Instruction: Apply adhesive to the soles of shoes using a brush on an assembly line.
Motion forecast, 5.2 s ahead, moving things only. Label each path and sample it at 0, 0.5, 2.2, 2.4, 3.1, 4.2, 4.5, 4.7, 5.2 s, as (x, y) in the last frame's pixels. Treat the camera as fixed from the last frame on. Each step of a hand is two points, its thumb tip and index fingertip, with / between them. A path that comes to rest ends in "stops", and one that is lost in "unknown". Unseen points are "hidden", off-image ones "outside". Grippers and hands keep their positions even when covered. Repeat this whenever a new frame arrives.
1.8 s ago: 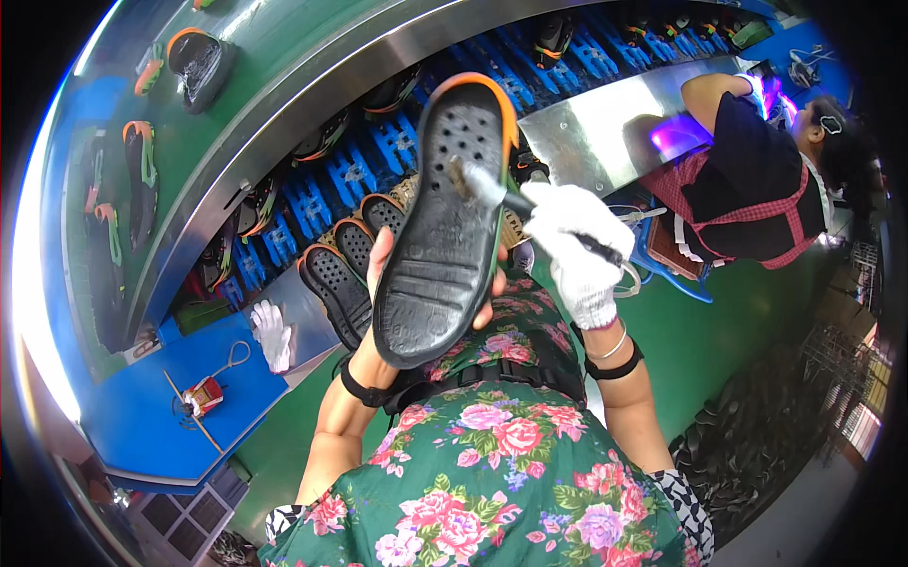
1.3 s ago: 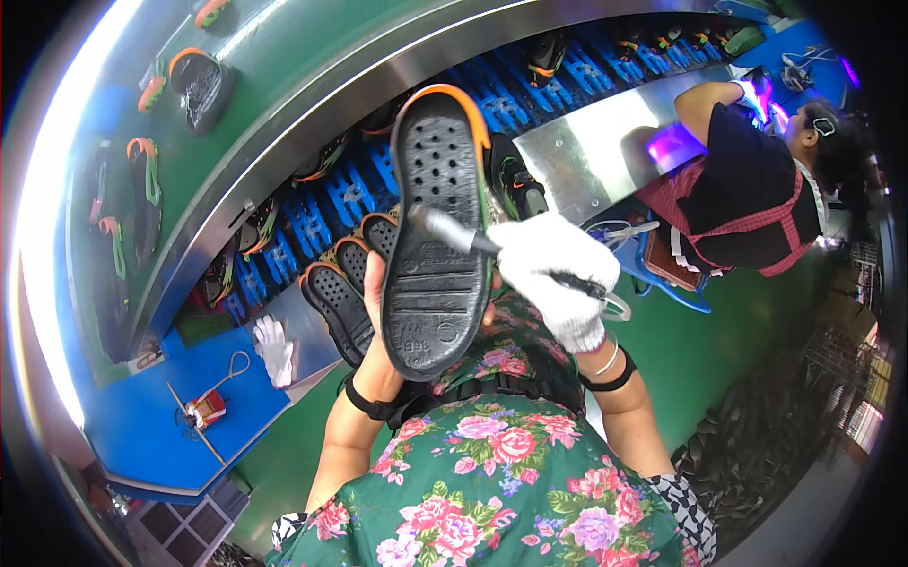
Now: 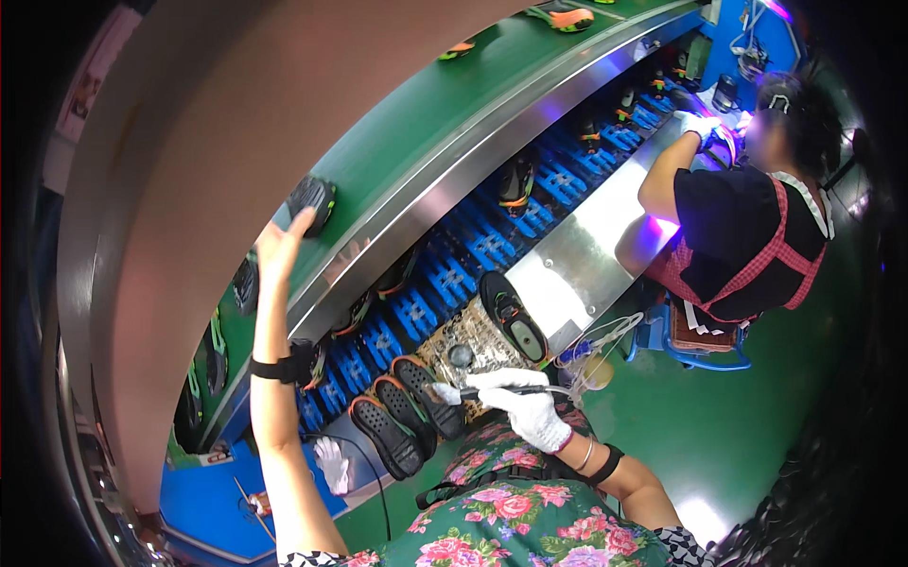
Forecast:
glue brush with feed tube: (475, 393) (509, 374) (441, 378) (453, 373) (416, 385) (423, 389) (428, 389) (427, 395) (445, 398)
black sole with orange and green trim: (311, 206) (461, 37) (319, 206) stops
black sole with orange and green trim: (562, 17) (562, 17) (443, 364) (453, 361) (450, 376) (429, 373) (432, 369) (429, 366) (416, 365)
left hand: (319, 206)/(263, 178) (462, 63)/(441, 29) (387, 371)/(401, 349) (396, 353)/(439, 325) (396, 381)/(462, 361) (398, 380)/(450, 368) (411, 377)/(454, 363) (401, 371)/(466, 359) (388, 372)/(459, 376)
right hand: (488, 394)/(478, 381) (518, 379)/(511, 366) (461, 398)/(457, 381) (475, 390)/(472, 380) (441, 418)/(417, 396) (446, 424)/(425, 405) (457, 425)/(433, 407) (448, 422)/(430, 411) (461, 435)/(447, 420)

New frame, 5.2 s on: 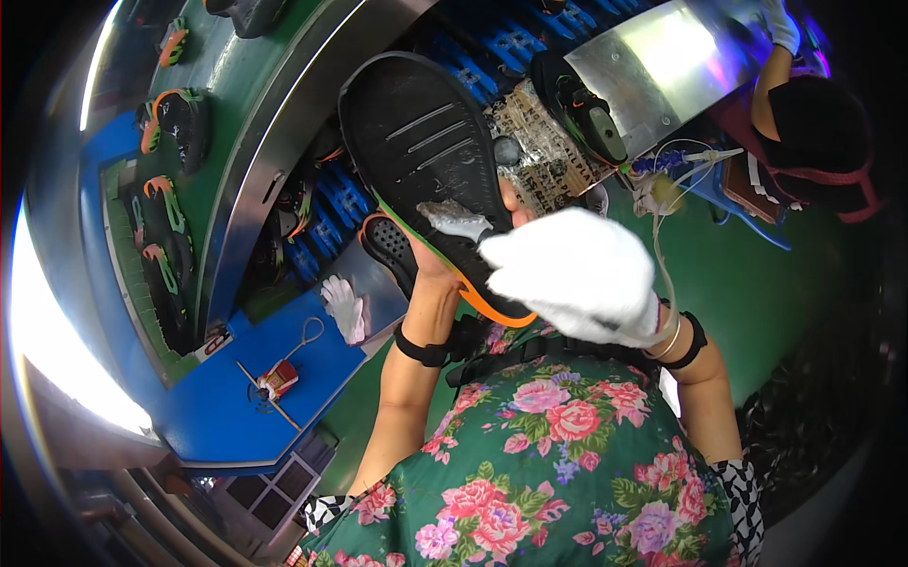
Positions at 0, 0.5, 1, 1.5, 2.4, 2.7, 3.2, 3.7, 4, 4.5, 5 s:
glue brush with feed tube: (491, 238) (491, 268) (509, 256) (512, 270) (537, 262) (543, 268) (543, 271) (538, 274) (534, 274) (539, 271) (551, 271)
black sole with orange and green trim: (433, 184) (413, 167) (402, 165) (399, 160) (396, 150) (404, 141) (412, 128) (420, 114) (417, 110) (404, 119) (412, 117)
left hand: (388, 202)/(503, 197) (387, 190)/(484, 175) (367, 183)/(465, 163) (368, 176)/(464, 157) (362, 185)/(475, 150) (371, 182)/(484, 149) (371, 175)/(493, 136) (383, 153)/(499, 119) (365, 166)/(499, 114) (384, 162)/(487, 114) (405, 165)/(500, 124)
right hand: (517, 299)/(498, 278) (518, 314)/(501, 302) (540, 302)/(526, 287) (545, 307)/(528, 298) (566, 296)/(558, 283) (576, 298)/(567, 291) (575, 307)/(559, 305) (570, 330)/(546, 321) (566, 333)/(539, 325) (578, 330)/(550, 316) (591, 303)/(587, 289)

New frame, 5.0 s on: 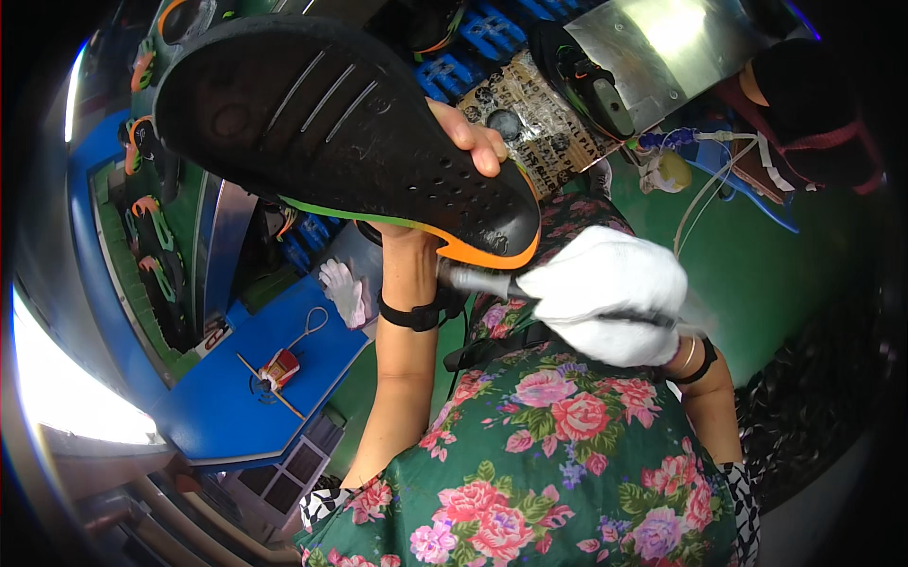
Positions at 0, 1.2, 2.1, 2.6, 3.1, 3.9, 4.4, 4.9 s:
glue brush with feed tube: (514, 286) (523, 262) (564, 157) (580, 158) (518, 89) (498, 149) (495, 179) (527, 175)
black sole with orange and green trim: (350, 139) (532, 143) (502, 153) (494, 131) (516, 138) (461, 98) (419, 83) (403, 91)
left hand: (348, 192)/(450, 133) (418, 99)/(544, 127) (473, 149)/(516, 139) (434, 174)/(496, 127) (462, 158)/(547, 137) (406, 123)/(521, 76) (368, 111)/(484, 40) (353, 113)/(452, 29)
right hand: (559, 317)/(550, 308) (555, 314)/(531, 314) (572, 189)/(554, 169) (597, 215)/(593, 178) (562, 189)/(523, 145) (550, 203)/(540, 177) (534, 236)/(501, 225) (561, 232)/(550, 210)

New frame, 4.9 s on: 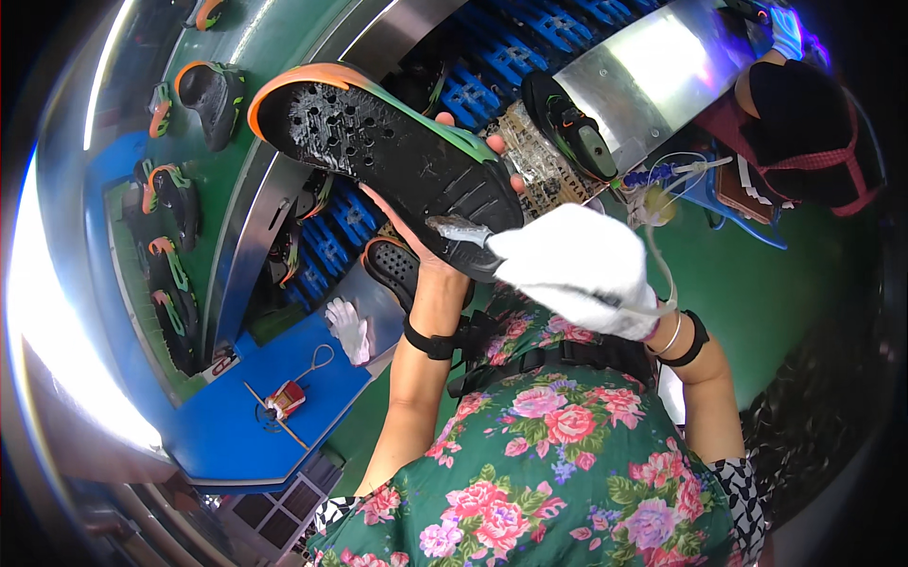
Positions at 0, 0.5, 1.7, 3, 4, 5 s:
glue brush with feed tube: (494, 241) (488, 301) (491, 285) (594, 186) (546, 204) (590, 202)
black sole with orange and green trim: (394, 163) (428, 157) (509, 157) (278, 83) (245, 42) (245, 42)
left hand: (354, 181)/(434, 106) (367, 178)/(471, 120) (431, 169)/(479, 162) (194, 177)/(307, 45) unknown
right hand: (524, 286)/(511, 271) (518, 322)/(499, 309) (533, 317)/(509, 308) (616, 202)/(611, 185) (555, 209)/(544, 196) (618, 208)/(602, 187)

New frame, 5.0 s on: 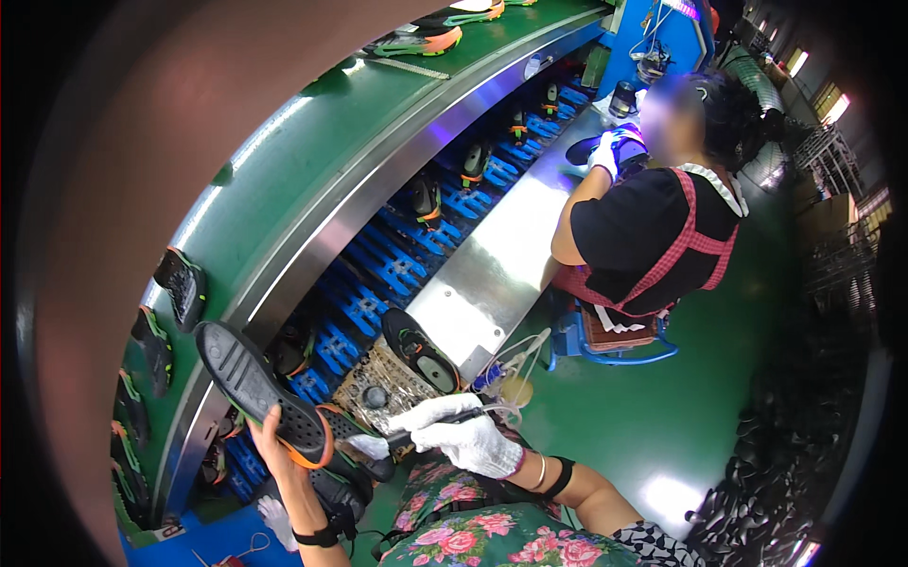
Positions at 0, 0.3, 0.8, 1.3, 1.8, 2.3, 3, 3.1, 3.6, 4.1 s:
glue brush with feed tube: (400, 437) (345, 440) (331, 423) (308, 446) (318, 432) (317, 458) (337, 472) (346, 451) (350, 474) (360, 468)
black sole with orange and green trim: (263, 393) (337, 419) (345, 429) (346, 436) (334, 429) (329, 418) (312, 422) (309, 421) (296, 418) (291, 415)
left hand: (271, 410)/(259, 392) (336, 445)/(347, 418) (300, 432)/(333, 397) (311, 445)/(350, 419) (310, 441)/(353, 411) (308, 443)/(354, 413) (288, 437)/(360, 420) (290, 432)/(358, 423) (298, 439)/(346, 416) (281, 424)/(324, 407)
right hand: (422, 435)/(407, 425) (367, 447)/(354, 428) (365, 453)/(351, 441) (351, 462)/(329, 449) (358, 467)/(333, 452) (353, 480)/(327, 470) (369, 485)/(346, 473) (373, 486)/(352, 473) (378, 495)/(359, 488) (384, 491)/(368, 484)

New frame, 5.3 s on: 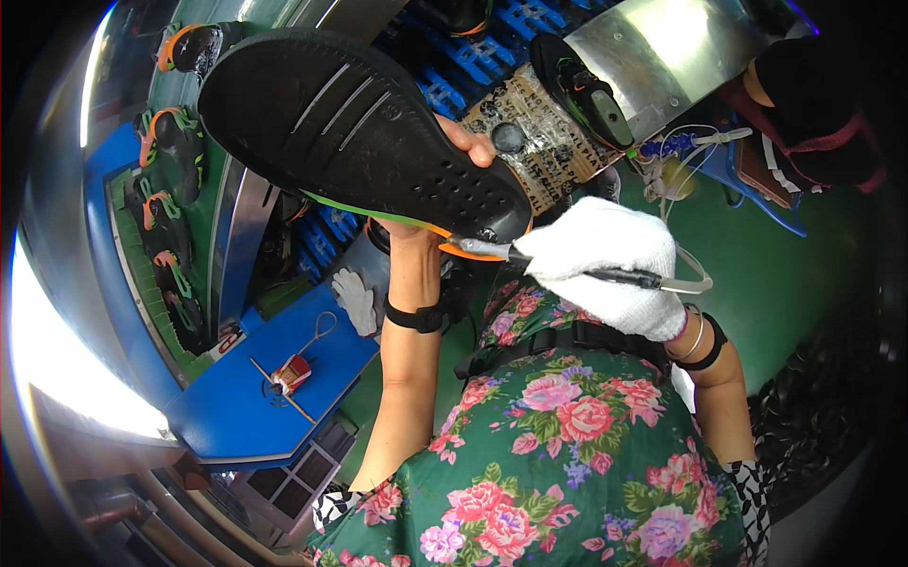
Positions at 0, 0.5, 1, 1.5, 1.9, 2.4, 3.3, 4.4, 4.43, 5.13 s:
glue brush with feed tube: (518, 255) (520, 258) (529, 259) (540, 260) (557, 257) (575, 248) (550, 282) (612, 168) (607, 171) (605, 137)
black sole with orange and green trim: (366, 142) (392, 129) (405, 124) (383, 141) (389, 142) (426, 117) (557, 141) (530, 155) stops
left hand: (345, 176)/(441, 133) (347, 163)/(469, 120) (368, 157)/(482, 115) (380, 176)/(465, 133) (382, 187)/(477, 135) (427, 154)/(523, 140) (435, 105)/(562, 115) (500, 142)/(547, 139) (505, 148)/(548, 142) (465, 151)/(557, 122)
right hand: (551, 278)/(540, 262) (559, 294)/(550, 281) (555, 304)/(542, 293) (567, 306)/(550, 299) (584, 294)/(581, 287) (598, 272)/(597, 262) (577, 309)/(555, 301) (616, 186)/(605, 163) (612, 192)/(600, 169) (633, 203)/(633, 180)

